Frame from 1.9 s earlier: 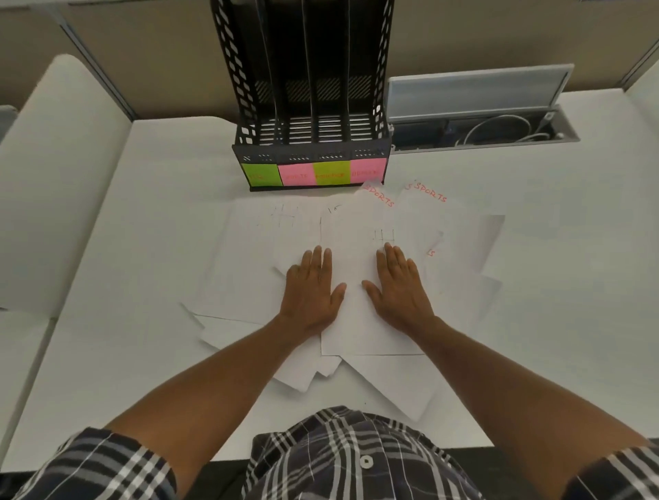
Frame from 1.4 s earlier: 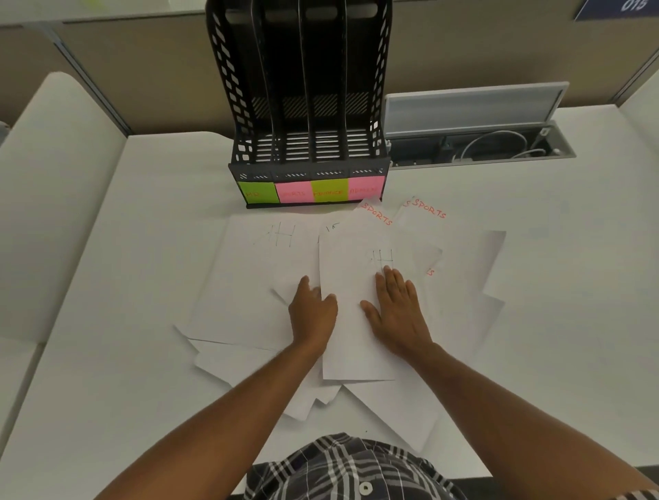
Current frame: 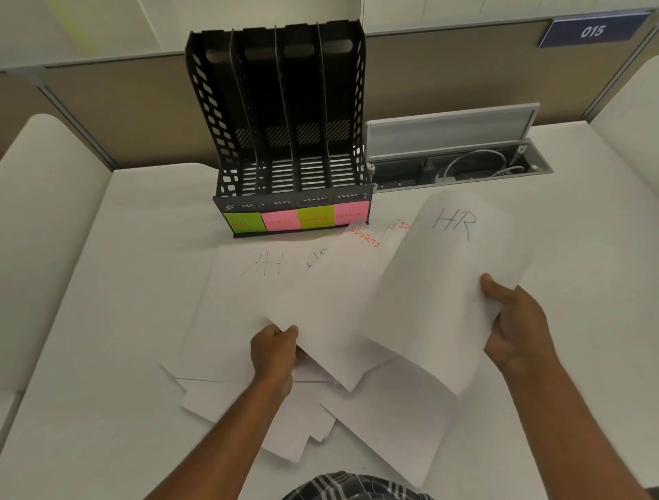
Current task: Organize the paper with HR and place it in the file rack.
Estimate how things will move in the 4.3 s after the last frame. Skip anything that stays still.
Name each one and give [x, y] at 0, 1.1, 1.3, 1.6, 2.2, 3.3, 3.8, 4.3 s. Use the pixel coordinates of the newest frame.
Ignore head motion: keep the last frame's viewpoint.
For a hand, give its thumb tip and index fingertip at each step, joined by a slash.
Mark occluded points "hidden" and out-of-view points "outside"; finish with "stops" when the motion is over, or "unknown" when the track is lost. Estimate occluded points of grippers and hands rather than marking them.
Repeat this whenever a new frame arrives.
white papers marked HR in green: [445, 289] [375, 311] [377, 312] [377, 312] [376, 313] [349, 333] [387, 323] [394, 326]
left hand: [295, 333]/[294, 337] [303, 342]/[285, 313] [308, 344]/[283, 306] [291, 326]/[277, 304] [282, 310]/[276, 310] [289, 323]/[294, 316] [302, 313]/[294, 297] [289, 310]/[285, 302]
right hand: [478, 281]/[474, 265] [412, 306]/[413, 302] [412, 306]/[414, 303] [411, 306]/[414, 303] [412, 307]/[415, 303] [387, 309]/[380, 311] [430, 309]/[431, 302] [436, 312]/[437, 306]

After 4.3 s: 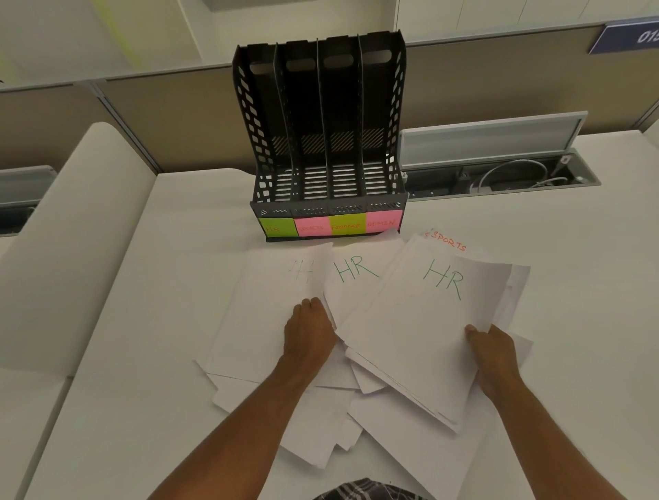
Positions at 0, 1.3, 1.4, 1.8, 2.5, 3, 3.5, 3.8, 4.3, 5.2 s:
white papers marked HR in green: [424, 338] [372, 339] [374, 337] [374, 345] [433, 325] [422, 327] [392, 318] [349, 307] [345, 296] [321, 281]
left hand: [319, 316]/[315, 308] [328, 323]/[312, 338] [327, 319]/[308, 335] [325, 323]/[312, 298] [333, 301]/[322, 288] [271, 264]/[273, 268] [237, 245]/[241, 248] [300, 286]/[294, 293] [296, 291]/[294, 273] [297, 297]/[277, 276]
right hand: [469, 327]/[470, 321] [407, 332]/[399, 327] [407, 333]/[400, 331] [420, 310]/[405, 320] [465, 325]/[477, 326] [457, 322]/[465, 317] [425, 299]/[425, 291] [394, 309]/[390, 306] [387, 274]/[390, 259] [346, 277]/[355, 263]

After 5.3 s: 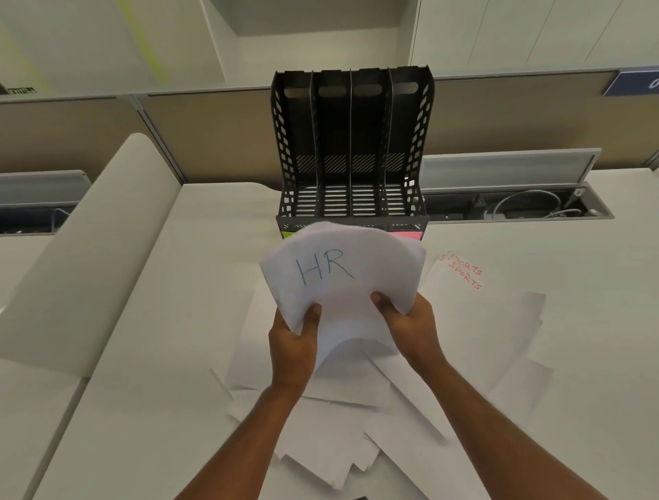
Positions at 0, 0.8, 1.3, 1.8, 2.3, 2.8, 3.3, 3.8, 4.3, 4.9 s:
white papers marked HR in green: [346, 291] [369, 357] [369, 350] [366, 349] [372, 349] [390, 340] [379, 341] [376, 341] [375, 341] [382, 344]
left hand: [317, 306]/[304, 291] [312, 339]/[315, 348] [312, 331]/[318, 336] [313, 326]/[318, 318] [297, 318]/[298, 298] [311, 320]/[318, 312] [318, 319]/[320, 317] [308, 312]/[321, 322] [317, 312]/[326, 308] [303, 308]/[295, 333]
right hand: [376, 293]/[380, 282] [413, 331]/[410, 333] [416, 328]/[414, 325] [415, 330]/[411, 327] [429, 327]/[425, 325] [449, 319]/[449, 314] [431, 319]/[428, 316] [429, 320]/[424, 316] [427, 320]/[423, 315] [442, 325]/[435, 325]

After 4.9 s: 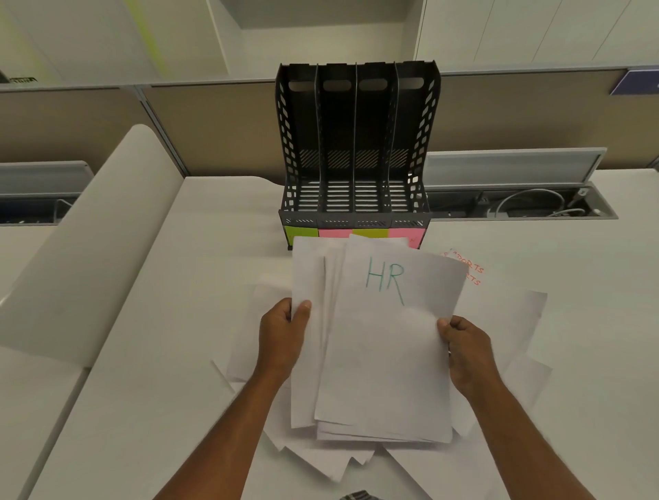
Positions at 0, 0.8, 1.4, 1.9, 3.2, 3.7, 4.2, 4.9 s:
white papers marked HR in green: [383, 340] [385, 332] [399, 329] [385, 329] [367, 257] [353, 296] [326, 247] [295, 113]
left hand: [305, 303]/[296, 327] [323, 303]/[332, 314] [296, 306]/[298, 283] [316, 302]/[320, 304] [315, 276]/[306, 244] [317, 312]/[318, 299] [290, 207]/[290, 197] [277, 109]/[304, 122]
right hand: [443, 322]/[436, 322] [438, 314]/[432, 310] [483, 308]/[483, 301] [447, 307]/[443, 302] [407, 267]/[405, 255] [376, 304]/[375, 285] [341, 270]/[339, 239] [311, 183]/[311, 167]

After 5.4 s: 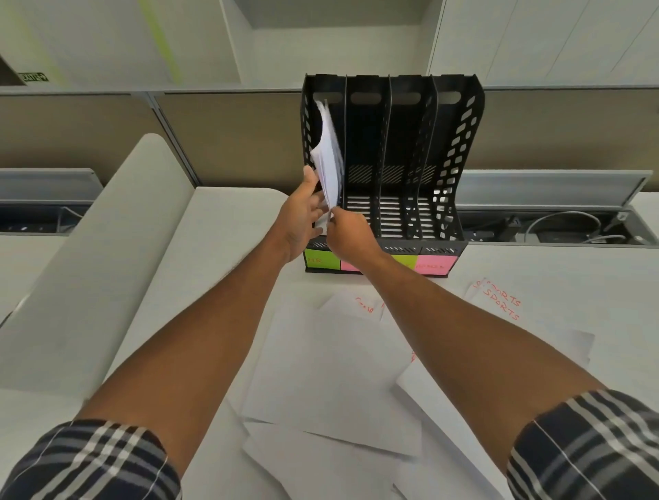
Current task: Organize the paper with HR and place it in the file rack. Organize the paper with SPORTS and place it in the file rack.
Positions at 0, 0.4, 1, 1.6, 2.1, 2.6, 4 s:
white papers marked HR in green: [327, 165] [320, 177] stops
white papers marked SPORTS in red: [505, 335] [505, 335] [505, 335] [404, 397] [397, 397] [439, 424] [381, 392]
left hand: [311, 171]/[323, 176] [312, 206]/[325, 207] [387, 382]/[387, 369] [353, 384]/[362, 375] [343, 380]/[350, 379] [367, 392]/[375, 377] [324, 370]/[319, 389]
right hand: [336, 226]/[332, 223] [392, 247]/[387, 251] [451, 425]/[450, 378] [407, 454]/[408, 401] [499, 375]/[513, 359] [473, 320]/[463, 317] [502, 365]/[579, 369]

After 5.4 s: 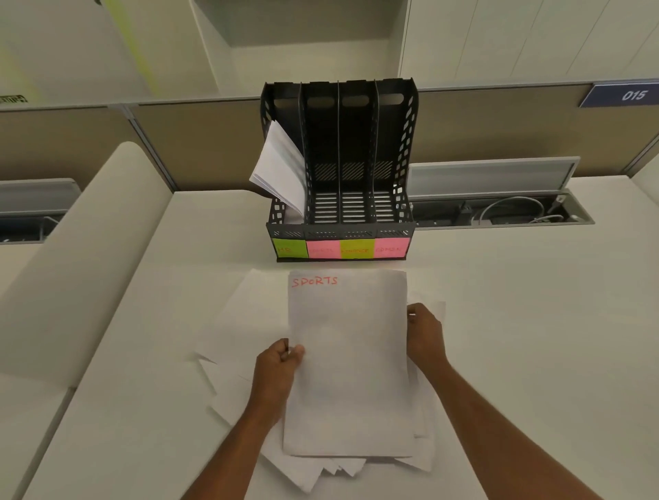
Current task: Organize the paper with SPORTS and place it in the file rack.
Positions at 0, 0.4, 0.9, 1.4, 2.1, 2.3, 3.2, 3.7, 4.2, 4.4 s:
white papers marked SPORTS in red: [348, 361] [347, 370] [358, 378] [341, 379] [345, 371] [336, 376] [344, 347] [337, 278] [344, 289] [350, 312]
left hand: [301, 349]/[305, 354] [299, 362]/[306, 345] [303, 347]/[302, 325] [297, 349]/[297, 331] [296, 345]/[294, 327] [290, 346]/[292, 331] [292, 326]/[300, 322] [295, 299]/[293, 280] [297, 303]/[299, 300] [281, 298]/[301, 308]
right hand: [405, 318]/[401, 318] [418, 313]/[424, 305] [410, 342]/[404, 330] [406, 305]/[413, 298] [388, 316]/[383, 330] [389, 303]/[398, 301] [396, 308]/[387, 301] [391, 290]/[387, 280] [385, 292]/[384, 290] [396, 295]/[392, 292]

